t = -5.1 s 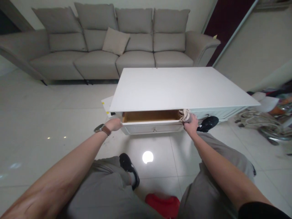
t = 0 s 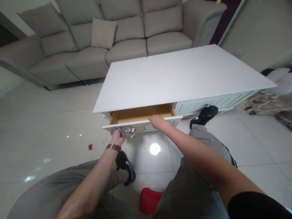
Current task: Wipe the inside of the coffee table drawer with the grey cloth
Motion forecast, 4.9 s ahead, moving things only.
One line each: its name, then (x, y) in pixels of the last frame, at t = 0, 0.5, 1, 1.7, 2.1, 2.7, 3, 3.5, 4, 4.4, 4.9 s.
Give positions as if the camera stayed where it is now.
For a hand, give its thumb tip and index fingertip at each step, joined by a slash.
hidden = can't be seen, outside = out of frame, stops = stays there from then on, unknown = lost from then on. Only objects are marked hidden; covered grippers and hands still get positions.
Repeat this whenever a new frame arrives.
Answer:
grey patterned cloth: (126, 132) (150, 130) hidden hidden hidden (176, 125) (149, 129) (125, 123) (150, 120) (107, 124) hidden
left hand: (125, 130)/(123, 126) (152, 128)/(150, 126) unknown
right hand: (154, 121)/(150, 122) (153, 124)/(151, 122) (152, 123)/(150, 122) (147, 123)/(149, 121) (147, 123)/(149, 121) (147, 121)/(149, 122) (147, 116)/(152, 118) (152, 118)/(154, 119) (162, 120)/(161, 117) (159, 122)/(159, 119) (160, 121)/(159, 120)

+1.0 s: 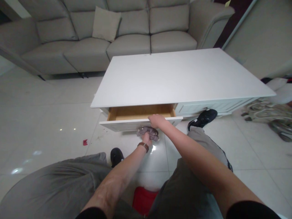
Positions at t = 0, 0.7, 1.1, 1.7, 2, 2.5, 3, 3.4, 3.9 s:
grey patterned cloth: hidden hidden hidden (176, 126) (148, 128) (124, 120) (150, 120) (105, 120) hidden
right hand: (152, 123)/(150, 121) (146, 122)/(149, 120) (146, 122)/(148, 121) (147, 120)/(149, 121) (148, 115)/(152, 118) (152, 117)/(154, 118) (163, 120)/(161, 117) (159, 121)/(159, 119) (160, 120)/(159, 119)

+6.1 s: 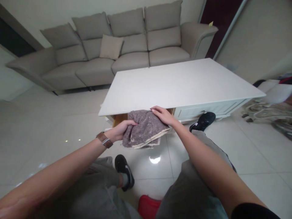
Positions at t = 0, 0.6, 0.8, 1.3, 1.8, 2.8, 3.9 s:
grey patterned cloth: (145, 128) (138, 116) (140, 114) (132, 113) (136, 116) (163, 94) (161, 95)
white-fronted wooden drawer: (120, 120) (120, 120) (120, 120) (120, 120) (120, 120) (139, 122) (142, 119)
left hand: (130, 123)/(134, 122) (134, 114)/(139, 111) (136, 112)/(140, 111) (130, 109)/(136, 108) unknown
right hand: (153, 110)/(149, 110) (145, 117)/(142, 106) (148, 112)/(144, 102) (135, 129)/(130, 115) (145, 110)/(144, 111) (165, 102)/(166, 103) (154, 124)/(156, 120)

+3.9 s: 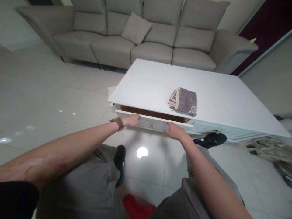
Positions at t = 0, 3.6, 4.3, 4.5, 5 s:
right hand: (165, 130)/(166, 125) (137, 166)/(137, 156) stops

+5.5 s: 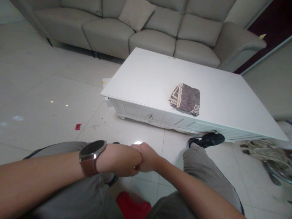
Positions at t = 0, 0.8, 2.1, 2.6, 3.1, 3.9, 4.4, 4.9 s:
left hand: (136, 171)/(132, 171) (135, 171)/(130, 171) (135, 171)/(130, 171) (136, 171)/(132, 170) (135, 171)/(131, 170) (135, 172)/(130, 171) (135, 171)/(131, 169) (138, 158)/(137, 155)
right hand: (134, 168)/(131, 159) (133, 168)/(132, 158) (133, 168)/(131, 159) (133, 168)/(131, 158) (133, 168)/(131, 159) (133, 169)/(131, 158) (133, 169)/(131, 158) (138, 151)/(136, 147)

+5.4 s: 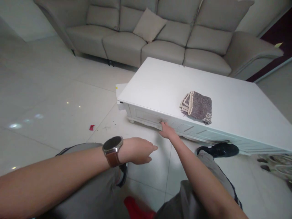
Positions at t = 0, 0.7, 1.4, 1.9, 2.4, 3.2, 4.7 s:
white-fronted wooden drawer: (163, 122) (161, 123) (160, 131) (160, 130) (160, 130) (158, 134) (158, 140)
left hand: (149, 159)/(155, 151) (145, 146)/(149, 140) (145, 138)/(147, 133) (145, 140)/(146, 136) (145, 138)/(145, 137) (142, 146)/(141, 144) (148, 152)/(149, 152)
right hand: (159, 131)/(160, 123) (154, 139)/(155, 130) (151, 158)/(151, 145) (161, 142)/(159, 138) (163, 139)/(161, 140) (160, 148)/(158, 148) (192, 120)/(190, 116)

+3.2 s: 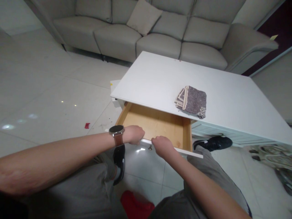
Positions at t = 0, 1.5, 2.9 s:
grey patterned cloth: (192, 101) (189, 106) (161, 119)
white-fronted wooden drawer: (154, 130) (153, 136) (153, 142)
left hand: (138, 143)/(138, 141) (144, 148)/(145, 148) unknown
right hand: (157, 144)/(154, 144) (188, 116)/(186, 112) (181, 117)/(175, 113)

